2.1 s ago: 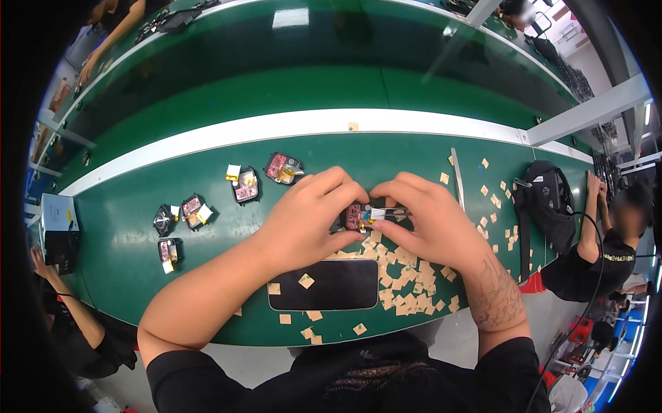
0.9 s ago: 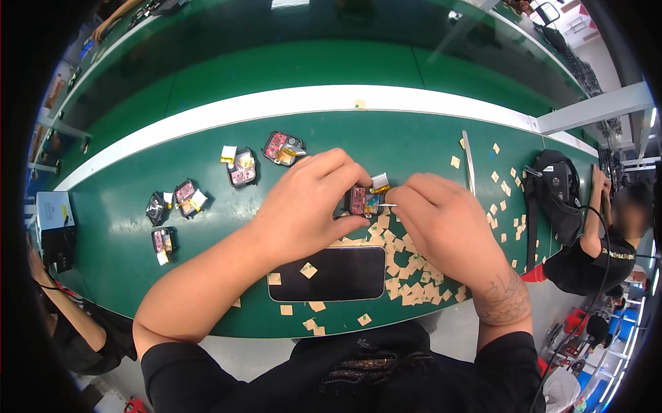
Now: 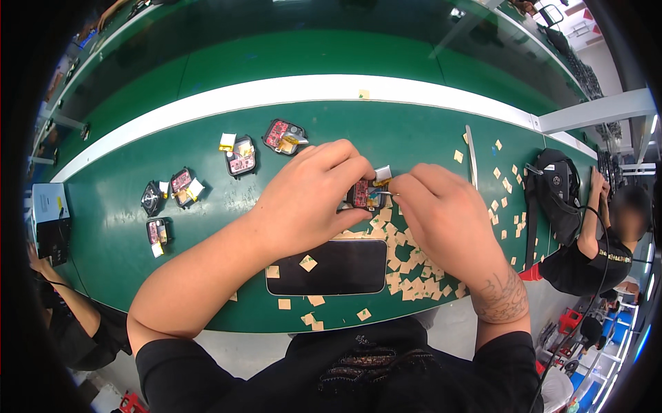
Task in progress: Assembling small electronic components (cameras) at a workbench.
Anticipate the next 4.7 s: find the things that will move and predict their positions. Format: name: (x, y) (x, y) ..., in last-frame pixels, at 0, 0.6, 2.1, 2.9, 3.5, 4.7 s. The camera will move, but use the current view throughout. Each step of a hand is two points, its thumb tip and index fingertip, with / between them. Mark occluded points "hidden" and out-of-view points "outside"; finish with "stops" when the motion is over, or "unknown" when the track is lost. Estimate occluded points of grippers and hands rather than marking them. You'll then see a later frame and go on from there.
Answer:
metal tweezers: (387, 193) (384, 200) (380, 191) (396, 195) (403, 183) (393, 181)
left hand: (356, 214)/(367, 178) (358, 216)/(369, 179) (357, 216)/(363, 180) (355, 214)/(358, 180) (350, 219)/(363, 180) (352, 206)/(361, 190)
right hand: (403, 198)/(400, 190) (399, 204)/(398, 195) (403, 215)/(395, 202) (393, 197)/(397, 191) (382, 188)/(378, 167) (386, 191)/(375, 177)

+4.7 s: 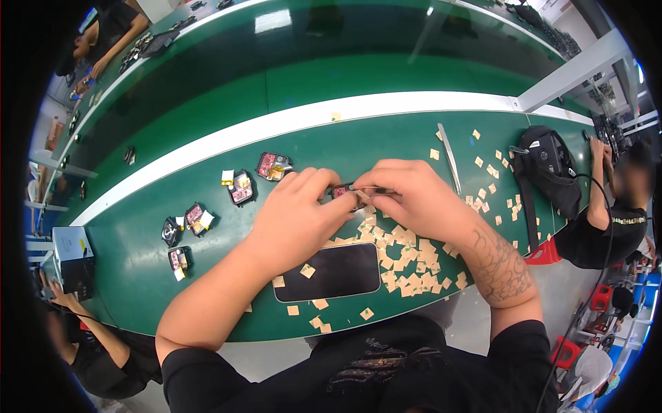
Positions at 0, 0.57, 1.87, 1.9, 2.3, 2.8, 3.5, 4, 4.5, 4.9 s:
black camera housing with red circuit board and battery: (350, 195) (349, 198) (356, 207) (356, 208) (354, 209) (350, 200) (353, 196) (247, 90) (270, 82) (270, 82)
black camera housing with red circuit board and battery: (129, 156) (129, 156) (129, 156) (129, 156) (129, 156) (129, 156) (129, 156) (129, 156) (176, 122) (377, 188)
metal tweezers: (374, 189) (382, 185) (380, 189) (379, 189) (378, 190) (374, 200) (385, 162) (376, 151) (367, 141) (373, 149)
left hand: (343, 217)/(347, 202) (345, 219)/(346, 206) (345, 217)/(351, 197) (345, 217)/(351, 196) (346, 217)/(349, 197) (343, 218)/(338, 194) (339, 215)/(345, 198) (229, 102)/(222, 77) (179, 127)/(180, 109) (330, 191)/(322, 164)
right hand: (370, 199)/(358, 188) (373, 198)/(366, 189) (367, 198)/(357, 186) (366, 198)/(359, 186) (362, 198)/(356, 186) (367, 201)/(356, 182) (369, 170)/(371, 152) (369, 148)/(365, 146) (369, 147)/(356, 134) (369, 152)/(360, 146)

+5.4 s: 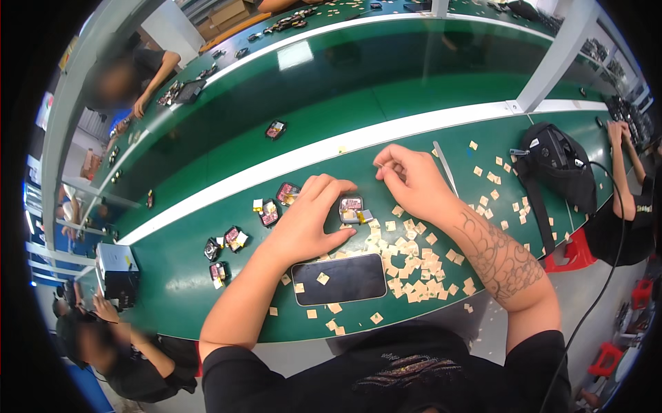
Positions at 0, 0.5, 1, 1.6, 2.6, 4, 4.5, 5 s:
black camera housing with red circuit board and battery: (352, 211) (325, 215) (326, 210) (331, 209) (341, 215) (337, 214) (357, 210) (343, 213)
metal tweezers: (393, 168) (386, 188) (378, 209) (377, 209) (389, 194) (379, 200) (377, 203) (375, 206)
left hand: (350, 232)/(352, 190) (351, 230)/(358, 189) (359, 224)/(359, 186) (361, 225)/(355, 187) (354, 229)/(354, 211) (353, 229)/(349, 210) (339, 232)/(332, 210) (354, 230)/(349, 209)
right hand: (383, 169)/(374, 164) (376, 217)/(355, 206) (381, 211)/(379, 204) (378, 210)/(382, 203) (376, 205)/(370, 197) (370, 214)/(364, 201) (358, 212)/(355, 208) (372, 213)/(367, 209)

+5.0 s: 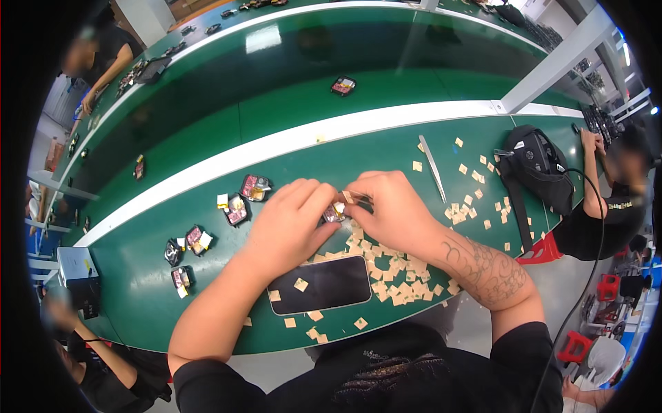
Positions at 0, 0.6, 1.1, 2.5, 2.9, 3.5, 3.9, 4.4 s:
black camera housing with red circuit board and battery: (334, 211) (324, 215) (327, 178) (232, 115) stops
black camera housing with red circuit board and battery: (140, 167) (140, 167) (140, 167) (236, 137) (342, 196) (313, 199) (313, 197) (315, 210)
metal tweezers: (358, 199) (359, 182) (362, 168) (335, 142) (336, 141) (354, 182) (357, 171) (344, 187)
left hand: (334, 226)/(332, 202) (343, 220)/(337, 193) (334, 203)/(335, 174) (230, 154)/(223, 120) (329, 211)/(318, 156) (338, 202)/(338, 154) (336, 199)/(329, 167) (339, 211)/(336, 152)
right hand: (355, 207)/(349, 203) (354, 198)/(349, 193) (340, 188)/(337, 176) (349, 152)/(340, 148) (357, 149)/(339, 141) (368, 183)/(362, 177) (356, 173)/(348, 165) (335, 207)/(327, 188)

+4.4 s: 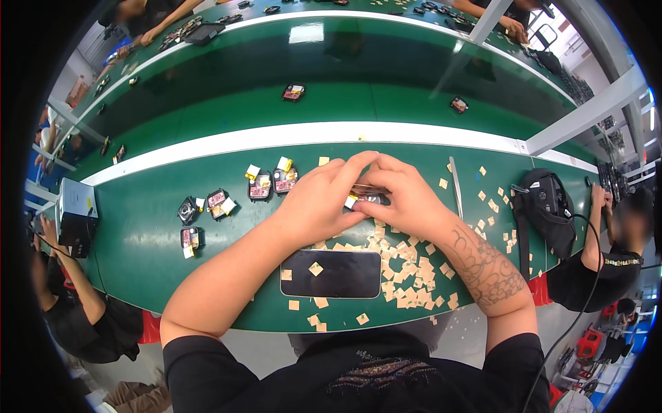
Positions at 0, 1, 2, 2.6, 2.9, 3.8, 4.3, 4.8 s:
black camera housing with red circuit board and battery: (364, 197) (360, 208) (367, 194) (364, 191) (366, 192) (360, 194) (365, 189) (376, 184)
metal tweezers: (371, 189) (364, 211) (394, 185) (394, 184) (388, 191) (386, 192) (392, 178) (371, 182)
left hand: (361, 211)/(373, 155) (357, 222)/(382, 170) (355, 212)/(358, 199) (353, 212)/(354, 199) (354, 211)/(357, 197) (356, 212)/(357, 188) (357, 212)/(356, 187) (340, 191)/(346, 174)
right hand: (359, 206)/(355, 186) (359, 219)/(351, 203) (382, 187)/(369, 178) (379, 191)/(370, 181) (377, 196)/(369, 183) (373, 198)/(364, 185) (377, 183)/(373, 173) (357, 187)/(360, 179)

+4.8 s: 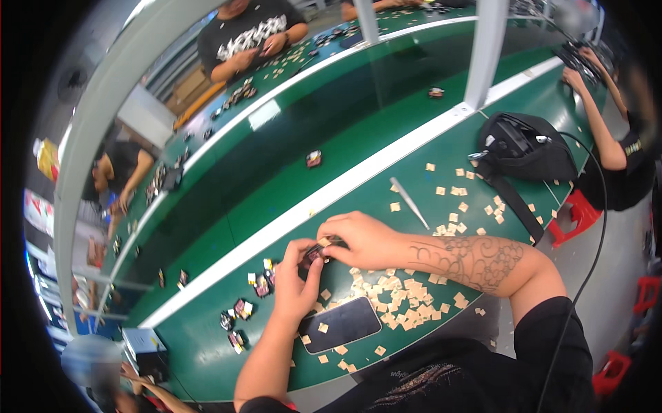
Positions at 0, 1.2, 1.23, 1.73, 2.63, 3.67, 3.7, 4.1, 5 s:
black camera housing with red circuit board and battery: (313, 255) (274, 190) stops
black camera housing with red circuit board and battery: (271, 275) (275, 264) (278, 263) (318, 248) (318, 251) (326, 251) stops
metal tweezers: (335, 241) hidden hidden (339, 233) (349, 220) (355, 227) (355, 229) (344, 242) (348, 234)
left hand: (318, 259)/(314, 245) (280, 283)/(275, 245) (283, 281)/(278, 243) (326, 260)/(310, 217) (335, 258)/(320, 227) (335, 264)/(333, 253) (336, 264)/(333, 253) (335, 262)/(330, 255) (337, 263)/(325, 246)
right hand: (326, 251)/(325, 243) (324, 231)/(329, 229) (326, 230)/(329, 228) (344, 236)/(335, 232) (346, 229)/(341, 222) (349, 240)/(337, 236) (349, 240)/(337, 236) (345, 244)/(331, 239) (345, 244)/(338, 237)

